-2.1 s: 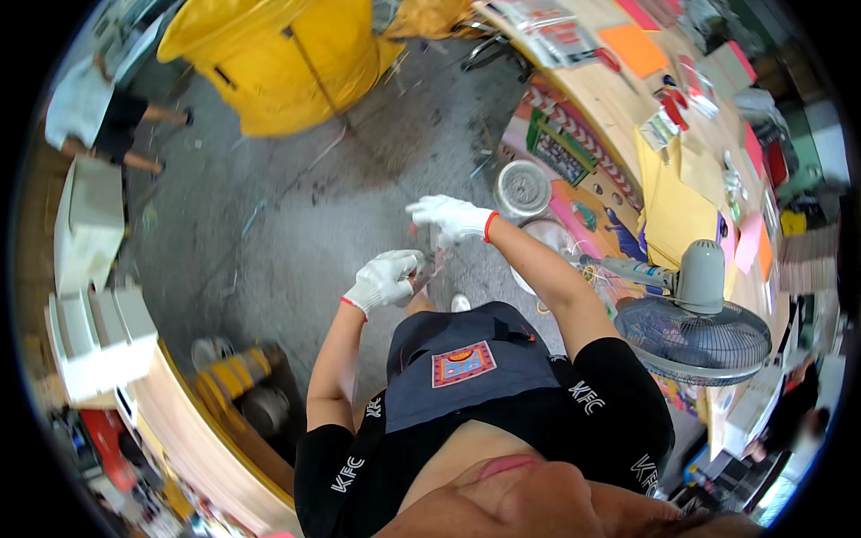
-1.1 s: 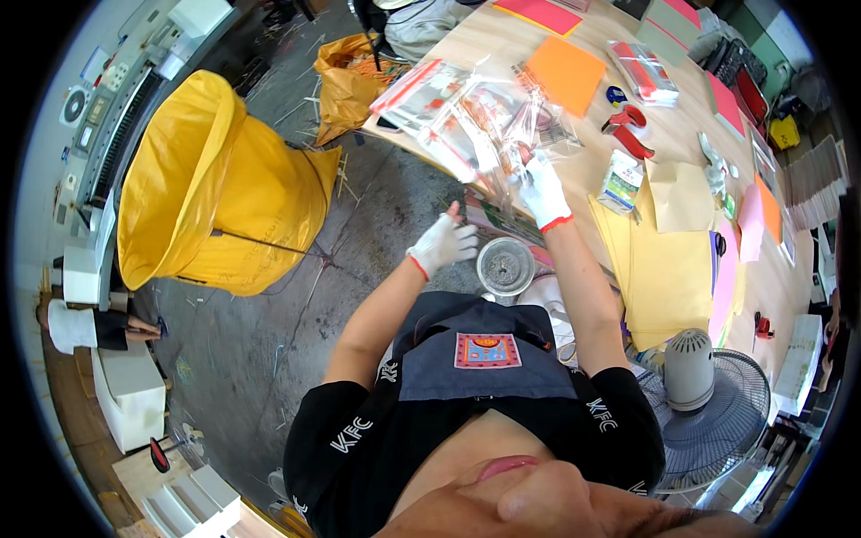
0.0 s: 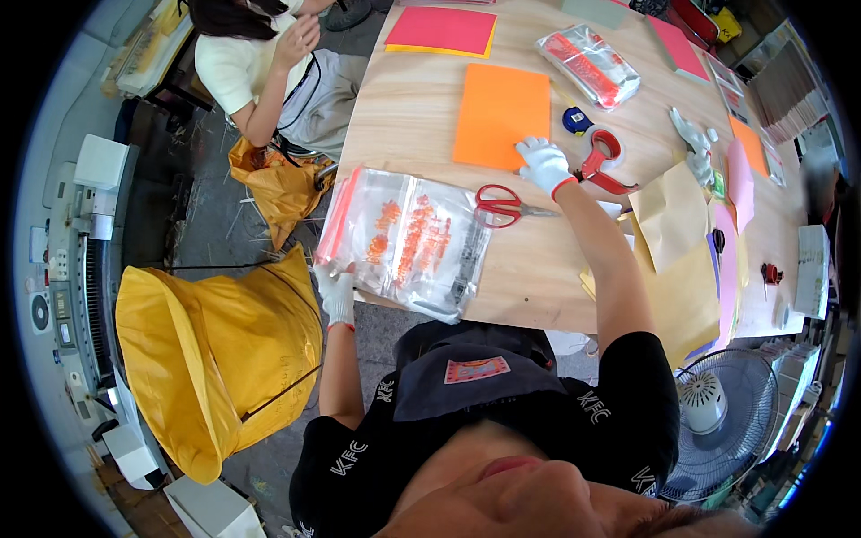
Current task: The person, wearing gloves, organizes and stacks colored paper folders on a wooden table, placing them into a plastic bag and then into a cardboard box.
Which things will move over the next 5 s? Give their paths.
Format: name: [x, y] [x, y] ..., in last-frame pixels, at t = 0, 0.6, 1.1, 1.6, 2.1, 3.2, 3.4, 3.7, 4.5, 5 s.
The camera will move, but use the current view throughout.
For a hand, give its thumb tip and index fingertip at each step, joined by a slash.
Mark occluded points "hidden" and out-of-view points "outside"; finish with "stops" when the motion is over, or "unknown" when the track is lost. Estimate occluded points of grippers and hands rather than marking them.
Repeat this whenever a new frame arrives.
stack of orange paper: [502, 117] [507, 117] [508, 122] [507, 117] [524, 102] [534, 517] outside outside outside outside
left hand: [346, 272]/[329, 260] [488, 187]/[492, 175] [489, 170]/[496, 171] [497, 157]/[507, 156] [510, 124]/[521, 116] [568, 488]/[569, 486] [562, 515]/[558, 512] [559, 533]/[548, 531] [593, 525]/[592, 516] [645, 513]/[641, 508]
right hand: [523, 170]/[522, 149] [538, 160]/[532, 147] [532, 178]/[527, 160] [537, 168]/[534, 157] [555, 195]/[572, 167] outside outside outside outside outside

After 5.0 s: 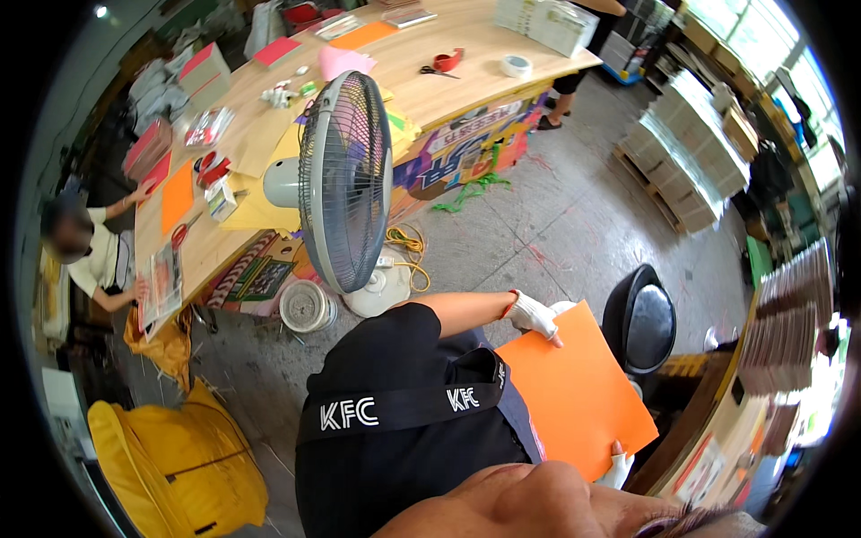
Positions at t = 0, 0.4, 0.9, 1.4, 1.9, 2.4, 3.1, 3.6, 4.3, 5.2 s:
stack of orange paper: [576, 393] [585, 316] [624, 231] [670, 239] [690, 282] [698, 326] [689, 350] [712, 368] [722, 403] [730, 437]
black round stool: [642, 320] [642, 320] [637, 326] [626, 330] [628, 331] [624, 330] [635, 324] [637, 328] [622, 338] hidden
left hand: [558, 346]/[559, 347] [544, 277]/[547, 281] [578, 209]/[581, 217] [651, 198]/[645, 210] [690, 236]/[681, 244] [712, 289]/[702, 297] [711, 324]/[703, 328] [732, 339]/[723, 344] [739, 371]/[730, 378] [725, 417]/[723, 419]
right hand: [622, 440]/[627, 425] [653, 359]/[639, 346] [638, 324]/[632, 322] [623, 299]/[619, 305] [628, 306]/[617, 309] [632, 312]/[624, 309] [649, 352]/[642, 364] [656, 334]/[654, 355] [644, 352]/[638, 364] [581, 392]/[578, 391]

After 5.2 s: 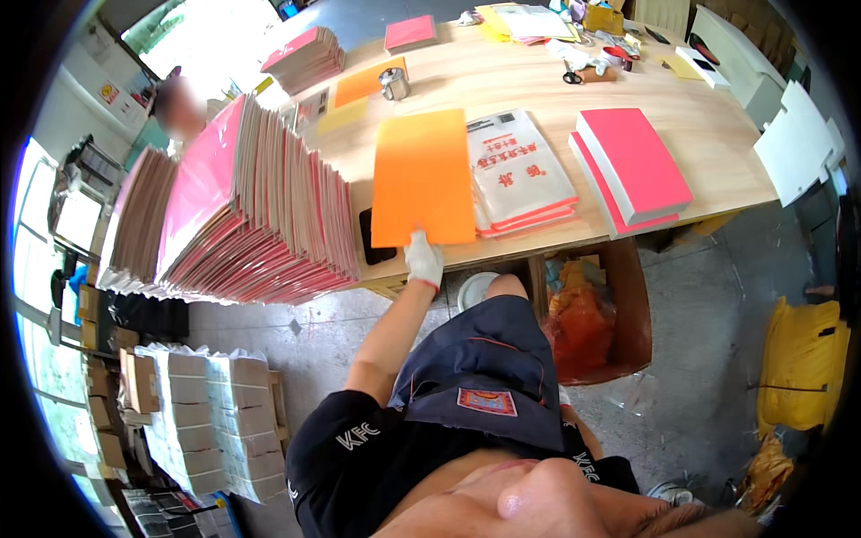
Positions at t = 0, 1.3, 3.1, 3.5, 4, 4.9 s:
left hand: [417, 223]/[415, 217] [430, 225]/[419, 203] [437, 353]/[438, 349] [423, 351]/[424, 346] [376, 333]/[378, 326] [429, 230]/[424, 213]
right hand: [547, 385]/[546, 383] [530, 390]/[527, 388] [557, 390]/[552, 393] [565, 351]/[553, 352] [610, 349]/[611, 349] [639, 201]/[654, 195]

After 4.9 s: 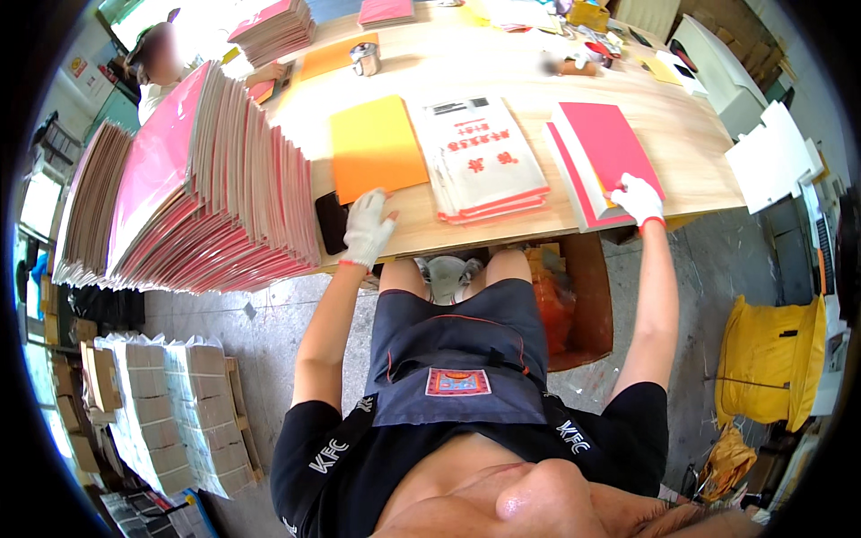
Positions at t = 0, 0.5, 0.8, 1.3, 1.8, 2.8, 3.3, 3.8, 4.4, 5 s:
single orange sheet: hidden [377, 140] [368, 134] [583, 113] [586, 155] [584, 151] [585, 151] [586, 152] [594, 174] [601, 208]
pink-topped set of colored sheets: [608, 148] [611, 148] [607, 147] [658, 125] [614, 146] [607, 142] [608, 142] [608, 143] [612, 158] [612, 162]
left hand: [392, 213]/[388, 195] [393, 190]/[386, 172] [369, 160]/[365, 157] [607, 151]/[609, 146] [579, 238]/[592, 221] [378, 190]/[381, 172] [398, 191]/[397, 168] [436, 216]/[437, 194] [437, 218]/[434, 204] [450, 205]/[453, 182]
right hand: [609, 195]/[624, 190] [624, 186]/[624, 183] [622, 184]/[623, 176] [675, 183]/[678, 172] [601, 196]/[612, 185] [611, 192]/[616, 191] [609, 190]/[616, 188] [607, 190]/[614, 188] [633, 218]/[628, 191] [649, 214]/[650, 198]

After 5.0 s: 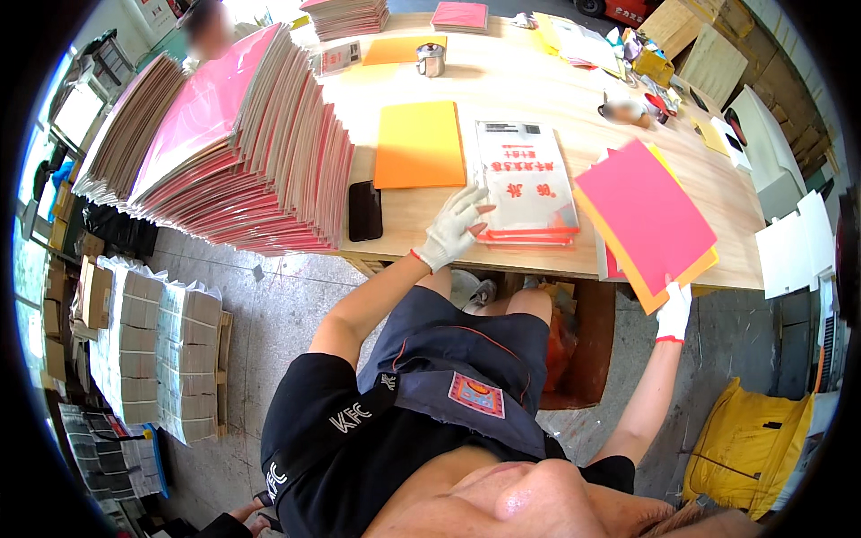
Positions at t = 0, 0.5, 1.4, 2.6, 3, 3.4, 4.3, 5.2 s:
pink-topped set of colored sheets: [646, 218] [536, 218] [544, 292] [557, 320] [544, 304] [540, 300] [551, 269] [530, 280]
left hand: [480, 223]/[489, 202] [479, 199]/[475, 189] [444, 211]/[445, 184] [505, 223]/[513, 205] [498, 214]/[503, 203] [501, 210]/[500, 210] [484, 197]/[493, 193] [495, 237]/[483, 216]
right hand: [669, 277]/[674, 262] [589, 255]/[597, 240] [597, 335]/[600, 314] [617, 355]/[611, 336] [608, 340]/[602, 320] [604, 334]/[599, 313] [591, 315]/[592, 302] [559, 338]/[559, 323]

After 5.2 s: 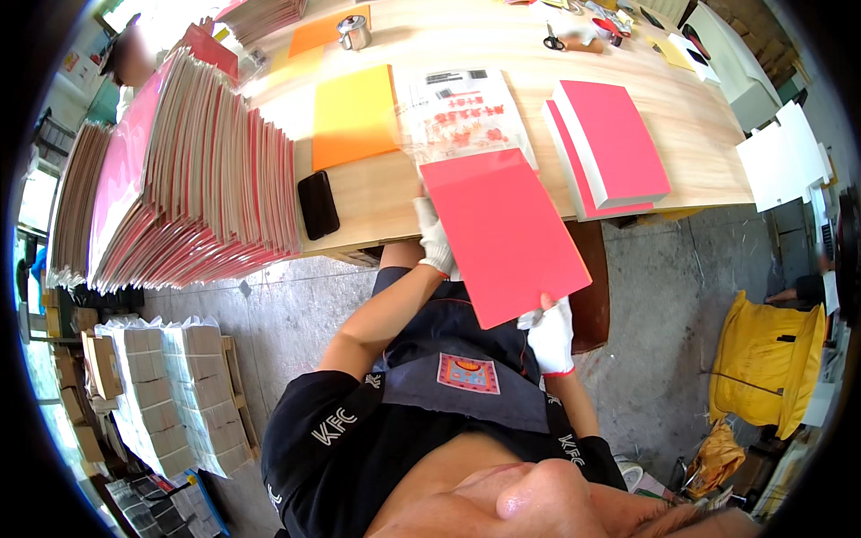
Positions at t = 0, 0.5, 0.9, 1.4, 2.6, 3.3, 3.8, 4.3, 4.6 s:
pink-topped set of colored sheets: [504, 235] [481, 218] [464, 172] [461, 173] [452, 182] [119, 158] [135, 173] stops
single clear printed plastic bag: [471, 141] [472, 175] [463, 177] [461, 177] [451, 182] [117, 160] [135, 173] stops
left hand: [456, 200]/[439, 181] [480, 260]/[485, 251] [457, 259]/[468, 258] [421, 248]/[429, 253] [407, 235]/[411, 218] [76, 272]/[72, 253] [333, 214]/[345, 198] [343, 153]/[351, 156] [343, 150]/[347, 146]
right hand: [546, 294]/[544, 276] [517, 279]/[510, 268] [491, 249]/[483, 256] [446, 260]/[445, 253] [519, 232]/[513, 236] [154, 152]/[162, 168] [381, 115]/[375, 116] [409, 147]/[395, 144] [408, 147]/[396, 144]

